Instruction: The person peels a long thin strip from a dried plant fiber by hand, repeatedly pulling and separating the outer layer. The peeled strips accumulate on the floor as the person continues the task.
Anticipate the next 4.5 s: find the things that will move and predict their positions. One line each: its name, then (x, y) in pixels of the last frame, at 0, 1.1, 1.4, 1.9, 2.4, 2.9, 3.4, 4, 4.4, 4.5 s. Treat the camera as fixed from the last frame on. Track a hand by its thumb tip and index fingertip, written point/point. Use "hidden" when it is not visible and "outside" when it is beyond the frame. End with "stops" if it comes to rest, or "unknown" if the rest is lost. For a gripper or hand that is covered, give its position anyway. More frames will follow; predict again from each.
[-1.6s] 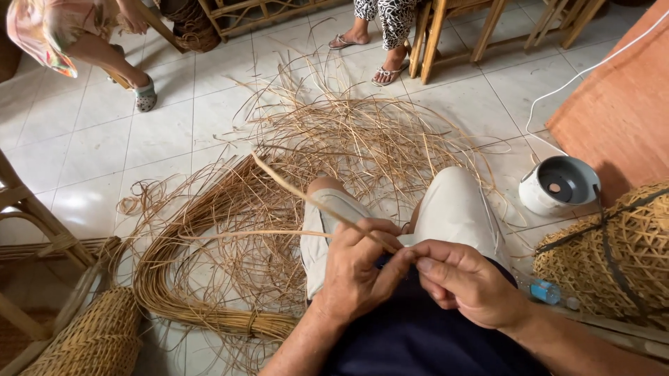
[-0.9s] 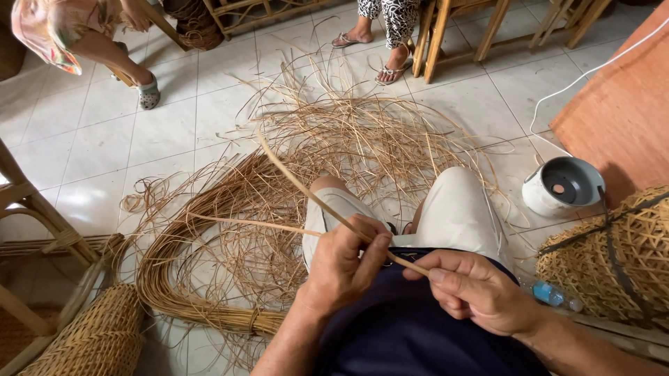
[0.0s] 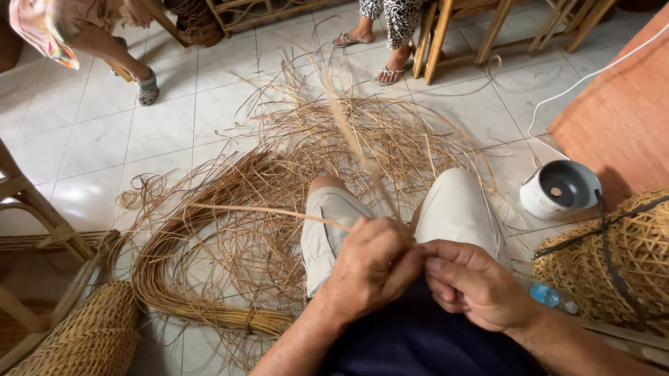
long thin rattan strip: (402, 232) (394, 240) (379, 250) (373, 256) (382, 249) (394, 261) (357, 251) (388, 240) (388, 254) (386, 256)
left hand: (425, 250)/(411, 250) (401, 235)/(380, 241) (403, 250)/(381, 258) (362, 236)/(351, 242) (382, 224)/(359, 230) (396, 253)/(385, 256) (337, 231)/(331, 237) (405, 246)/(390, 247) (373, 235)/(375, 239) (374, 235)/(368, 240)
right hand: (432, 267)/(409, 257) (412, 271)/(400, 283) (408, 267)/(387, 268) (427, 280)/(397, 281) (414, 271)/(392, 275) (409, 269)/(408, 284) (436, 278)/(413, 285) (417, 264)/(390, 257) (416, 270)/(391, 259) (413, 272)/(386, 267)

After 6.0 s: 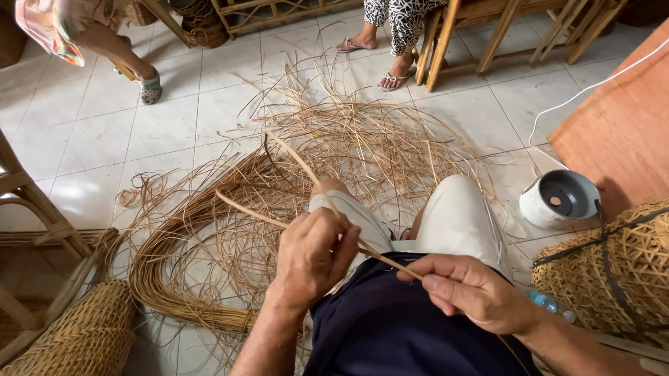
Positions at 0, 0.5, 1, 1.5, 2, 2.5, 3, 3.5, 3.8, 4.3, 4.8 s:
long thin rattan strip: (374, 253) (395, 241) (365, 256) (397, 230) (386, 263) (368, 269) (380, 247) (367, 261) (362, 267) (395, 236) (380, 253)
left hand: (357, 228)/(343, 236) (408, 253)/(383, 261) (339, 229)/(328, 236) (421, 249)/(381, 220) (373, 242)/(356, 254) (343, 247)/(336, 251) (402, 260)/(374, 235) (347, 238)/(338, 245) (294, 207)/(294, 222) (412, 249)/(379, 251) (363, 227)/(350, 233)
right hand: (426, 281)/(400, 280) (401, 269)/(399, 282) (423, 279)/(398, 280) (407, 263)/(402, 274) (410, 273)/(392, 279) (425, 293)/(409, 302) (397, 267)/(389, 278) (419, 282)/(395, 283) (439, 297)/(416, 302) (403, 264)/(408, 280) (422, 279)/(394, 271)

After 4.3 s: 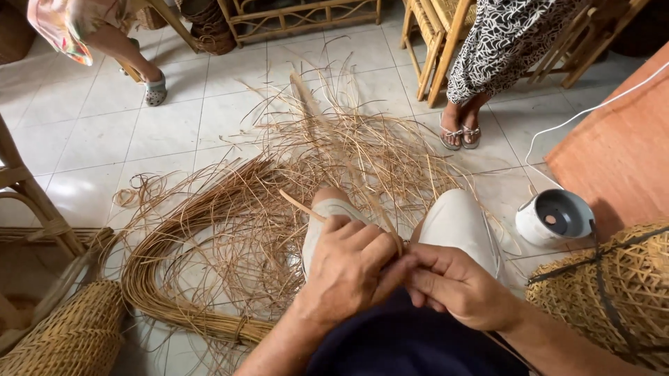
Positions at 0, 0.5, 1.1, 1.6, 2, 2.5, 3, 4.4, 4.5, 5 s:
long thin rattan strip: (399, 244) (383, 261) (399, 250) (377, 252) (400, 239) (393, 247) (377, 270) (399, 242) (395, 252) (390, 269)
left hand: (417, 257)/(384, 259) (369, 234)/(355, 241) (417, 262)/(391, 267) (354, 217)/(344, 219) (419, 275)/(386, 237) (411, 261)/(379, 266) (359, 224)/(361, 238) (413, 254)/(392, 255) (400, 249)/(390, 249) (380, 232)/(368, 231)
right hand: (406, 273)/(410, 289) (423, 289)/(396, 280) (409, 274)/(409, 287) (432, 281)/(402, 277) (420, 278)/(406, 280) (413, 283)/(391, 272) (412, 299)/(391, 297) (405, 272)/(401, 285) (410, 282)/(386, 268) (409, 291)/(383, 286)

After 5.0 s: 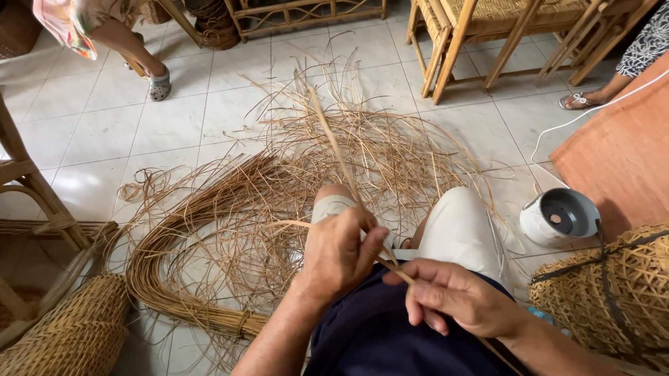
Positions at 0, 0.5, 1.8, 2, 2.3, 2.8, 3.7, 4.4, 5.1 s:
long thin rattan strip: (393, 266) (393, 268) (380, 262) (391, 248) (387, 266) (390, 239) (388, 249) (374, 264) (390, 255)
left hand: (383, 229)/(371, 228) (382, 241)/(376, 244) (361, 226)/(353, 231) (404, 260)/(387, 254) (365, 236)/(366, 243) (401, 254)/(384, 254) (403, 257)/(380, 262) (346, 230)/(347, 235) (405, 266)/(385, 269)
right hand: (412, 289)/(386, 284) (406, 282)/(382, 274) (411, 286)/(389, 286) (403, 266)/(395, 276) (404, 281)/(384, 279) (400, 269)/(384, 276) (398, 276)/(388, 285) (418, 290)/(391, 282) (405, 284)/(387, 287)

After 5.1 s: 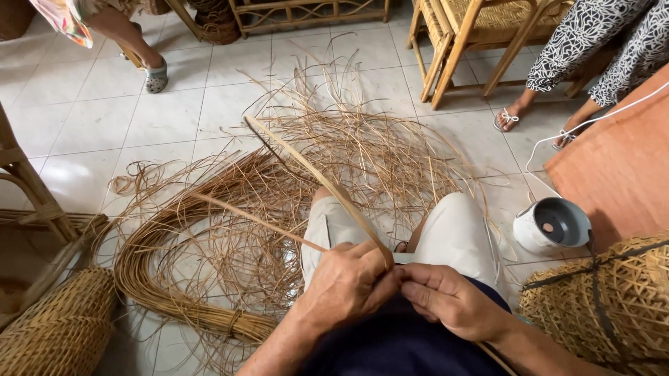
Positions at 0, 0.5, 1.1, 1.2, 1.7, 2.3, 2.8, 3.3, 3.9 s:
long thin rattan strip: (389, 259) (383, 276) (388, 282) (382, 281) (366, 269) (398, 266) (406, 278) (398, 237) (412, 253)
left hand: (404, 270)/(384, 273) (369, 246)/(356, 253) (385, 266)/(364, 273) (375, 262)/(351, 268) (343, 225)/(321, 236) (385, 258)/(371, 259) (381, 266)/(368, 268) (289, 215)/(276, 222) (407, 243)/(388, 234)
right hand: (402, 288)/(384, 290) (418, 302)/(390, 295) (404, 294)/(379, 285) (410, 297)/(382, 287) (425, 301)/(400, 295) (426, 286)/(404, 285) (448, 296)/(435, 302) (507, 287)/(494, 295) (428, 272)/(408, 270)

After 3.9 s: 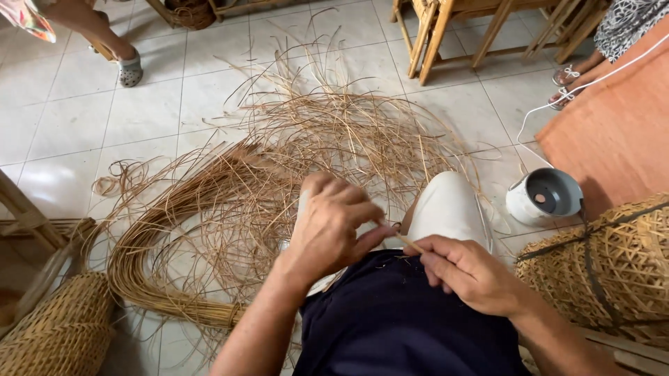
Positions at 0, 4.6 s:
long thin rattan strip: (406, 240) (410, 188)
left hand: (399, 232)/(380, 223) (374, 233)/(379, 229)

